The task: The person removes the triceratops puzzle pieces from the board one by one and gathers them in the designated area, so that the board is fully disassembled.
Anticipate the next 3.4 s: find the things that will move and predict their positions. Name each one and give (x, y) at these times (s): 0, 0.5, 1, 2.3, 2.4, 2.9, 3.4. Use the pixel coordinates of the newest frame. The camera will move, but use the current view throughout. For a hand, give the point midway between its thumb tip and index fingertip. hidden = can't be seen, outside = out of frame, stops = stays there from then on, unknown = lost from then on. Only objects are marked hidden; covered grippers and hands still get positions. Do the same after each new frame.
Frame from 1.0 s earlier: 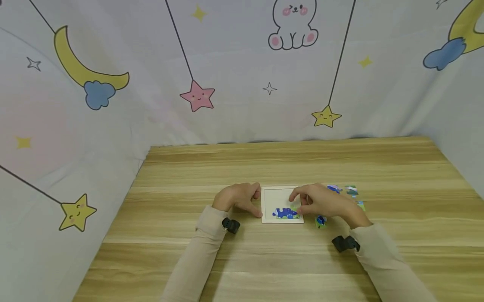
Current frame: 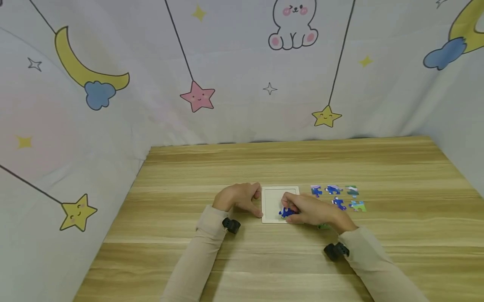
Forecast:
dark blue puzzle piece: (287, 212) (312, 208) (341, 221) (344, 223) (344, 223) hidden hidden
right hand: (281, 212) (308, 205) (334, 215) (324, 204) (316, 203) (288, 213) (297, 208)

